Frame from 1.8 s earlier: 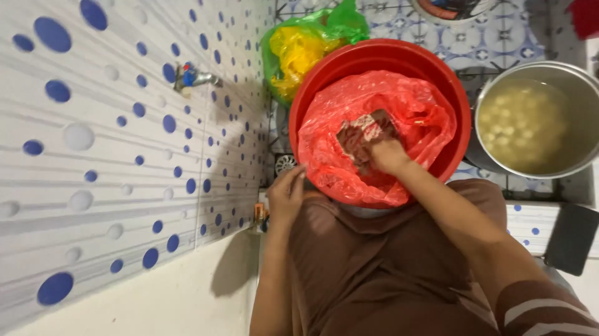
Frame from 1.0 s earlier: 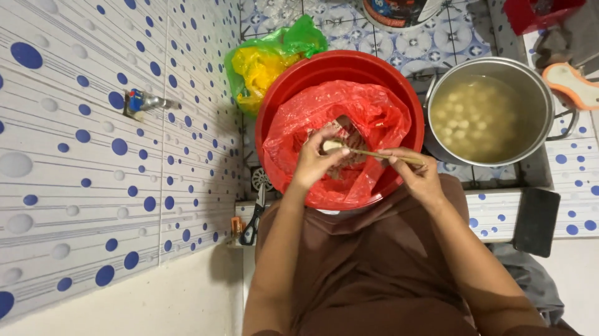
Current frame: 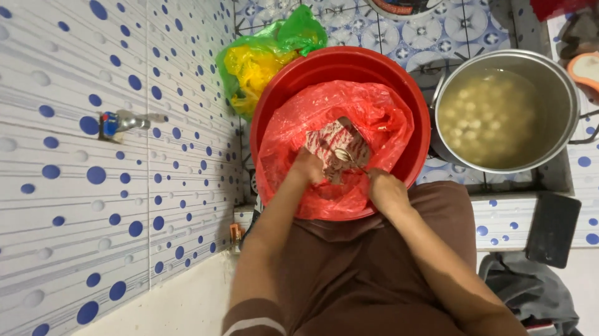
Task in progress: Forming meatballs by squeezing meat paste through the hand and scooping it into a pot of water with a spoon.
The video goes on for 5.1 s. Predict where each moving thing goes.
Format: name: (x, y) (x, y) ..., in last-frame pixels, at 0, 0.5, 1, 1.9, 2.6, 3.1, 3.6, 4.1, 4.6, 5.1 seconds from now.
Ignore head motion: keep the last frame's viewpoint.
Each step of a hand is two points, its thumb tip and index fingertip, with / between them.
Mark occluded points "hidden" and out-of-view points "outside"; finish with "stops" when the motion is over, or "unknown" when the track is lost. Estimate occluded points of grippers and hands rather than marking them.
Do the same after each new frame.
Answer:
gold metal spoon: (358, 165) hidden hidden (356, 158) (357, 165) (361, 165) (369, 151) (371, 150) (379, 139) (378, 138)
lump of pale meat paste: (329, 159) (317, 165) (320, 168) (315, 169) (315, 163) (317, 173) (317, 161) (316, 156) (319, 163) (322, 160)
left hand: (322, 175)/(314, 169) (299, 185)/(289, 188) (302, 168)/(303, 161) (307, 191)/(305, 190) (312, 166)/(308, 164) (324, 189)/(321, 174) (315, 148)/(315, 151) (307, 131)/(314, 137) (323, 140)/(311, 142) (323, 133)/(317, 125)
right hand: (373, 181)/(367, 176) (352, 188)/(350, 191) (350, 195)/(345, 197) (372, 173)/(364, 168) (372, 184)/(369, 177) (378, 180)/(371, 175) (389, 176)/(381, 159) (387, 169)/(381, 163) (394, 157)/(388, 151) (392, 156)/(386, 151)

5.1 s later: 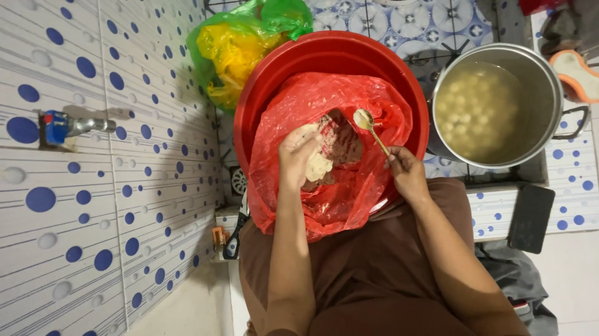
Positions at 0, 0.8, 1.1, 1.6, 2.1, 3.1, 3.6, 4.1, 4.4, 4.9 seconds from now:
gold metal spoon: (376, 137) (375, 138) (381, 135) (510, 104) (378, 134) (352, 139) (350, 156) (458, 118) (455, 115) (452, 117)
lump of pale meat paste: (316, 162) (318, 157) (317, 156) (321, 156) (318, 143) (324, 154) (320, 156) (315, 148) (315, 143) (317, 147)
pale meatball: hidden hidden hidden hidden hidden (324, 143) (328, 146) (443, 103) (441, 104) (436, 109)
left hand: (321, 135)/(313, 125) (326, 139)/(315, 134) (329, 135)/(314, 141) (333, 142)/(322, 134) (347, 139)/(334, 127) (348, 149)/(341, 140) (334, 153)/(331, 145) (329, 151)/(326, 148) (332, 152)/(328, 151) (333, 153)/(332, 152)
right hand: (391, 156)/(385, 152) (390, 157)/(384, 152) (394, 154)/(388, 150) (486, 136)/(494, 122) (399, 157)/(393, 148) (392, 156)/(378, 152) (375, 174)/(368, 172) (472, 142)/(464, 136) (466, 128)/(461, 124) (463, 131)/(458, 125)

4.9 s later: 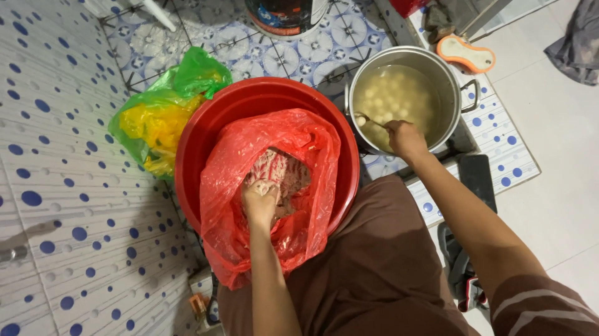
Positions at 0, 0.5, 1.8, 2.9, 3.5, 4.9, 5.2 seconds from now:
gold metal spoon: (376, 123) (379, 121) (331, 153) (338, 146) (338, 146) (271, 185) (267, 192)
lump of pale meat paste: (263, 190) (266, 187) (272, 205) (269, 212) (269, 211) (266, 206) (265, 203)
pale meatball: hidden hidden hidden (246, 198) (250, 199) (258, 190) (257, 190)
left hand: (279, 190)/(278, 191) (283, 187)/(268, 180) (263, 185)/(251, 173) (275, 189)/(262, 195) (270, 190)/(262, 198) (279, 183)/(266, 181) (278, 185)/(271, 185)
right hand: (390, 133)/(384, 129) (395, 134)/(391, 131) (344, 173)/(340, 165) (349, 163)/(346, 156) (349, 163)/(345, 157) (310, 193)/(293, 188) (304, 201)/(289, 198)

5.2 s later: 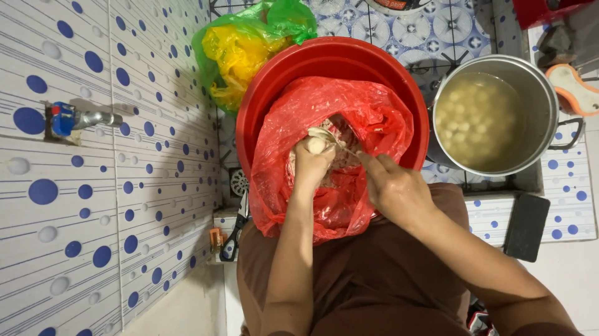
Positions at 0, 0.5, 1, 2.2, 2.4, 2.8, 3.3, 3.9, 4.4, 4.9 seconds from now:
gold metal spoon: (341, 146) (375, 159) (494, 156) (461, 154) (452, 150) (410, 133) (405, 133) stops
pale meatball: (315, 145) (355, 142) (485, 140) hidden hidden hidden hidden hidden hidden hidden
left hand: (338, 148)/(331, 145) (331, 155)/(327, 156) (330, 158)/(326, 159) (324, 170)/(321, 161) (330, 167)/(321, 153) (309, 133)/(316, 137) (334, 143)/(321, 146) (337, 149)/(326, 145) (337, 143)/(328, 135) (330, 144)/(327, 144)
right hand: (375, 168)/(361, 159) (399, 175)/(390, 171) (508, 175)/(501, 167) (472, 179)/(469, 171) (463, 172)/(458, 165) (418, 156)/(415, 147) (413, 155)/(411, 147) stops

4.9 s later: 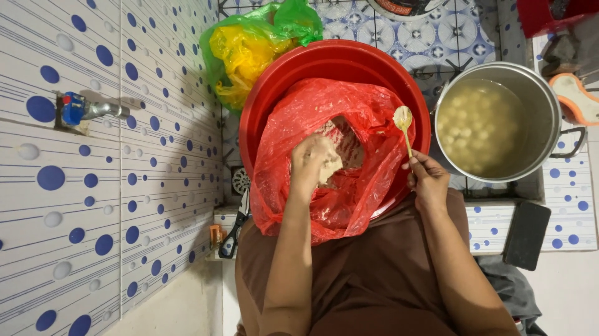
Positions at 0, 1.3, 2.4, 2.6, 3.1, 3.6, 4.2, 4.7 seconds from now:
gold metal spoon: (407, 138) (349, 147) (474, 129) (474, 123) (380, 172) (360, 171) (378, 145) (375, 142)
pale meatball: (318, 147) (321, 149) (465, 112) hidden hidden hidden hidden hidden
left hand: (334, 149)/(331, 148) (346, 154)/(336, 147) (333, 153)/(327, 157) (334, 152)/(329, 158) (323, 127)/(327, 141) (350, 144)/(351, 142) (333, 154)/(322, 146) (342, 152)/(329, 145)
right hand: (414, 159)/(413, 152) (388, 168)/(371, 160) (480, 145)/(476, 139) (479, 142)/(476, 136) (404, 192)/(394, 182) (378, 188)/(370, 180) (390, 164)/(386, 156) (389, 160)/(384, 152)

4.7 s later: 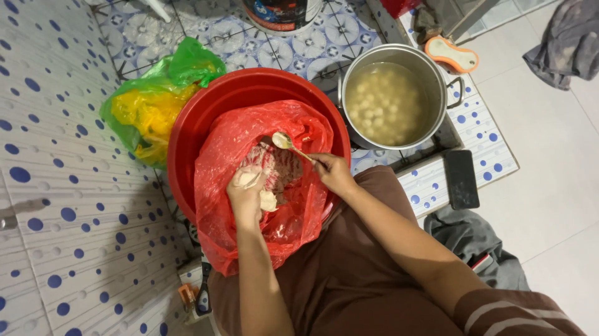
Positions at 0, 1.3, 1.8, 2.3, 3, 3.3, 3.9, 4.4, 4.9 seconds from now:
gold metal spoon: (298, 151) (298, 151) (298, 151) (296, 152) (274, 170) (257, 175) (281, 187) (406, 100) (415, 86)
pale meatball: hidden hidden (244, 178) (243, 184) (247, 182) (250, 180) (259, 182) (394, 87) hidden
left hand: (269, 171)/(255, 169) (263, 171)/(253, 165) (255, 167)/(253, 170) (264, 174)/(256, 183) (272, 174)/(260, 170) (273, 171)/(264, 175) (277, 179)/(271, 174) (277, 183)/(269, 181) (272, 196)/(260, 189)
right hand: (316, 162)/(309, 157) (315, 163)/(309, 156) (314, 164)/(308, 157) (314, 164)/(307, 158) (305, 179)/(292, 176) (291, 183)/(277, 180) (308, 193)/(297, 191) (417, 115)/(414, 111) (423, 100)/(420, 95)

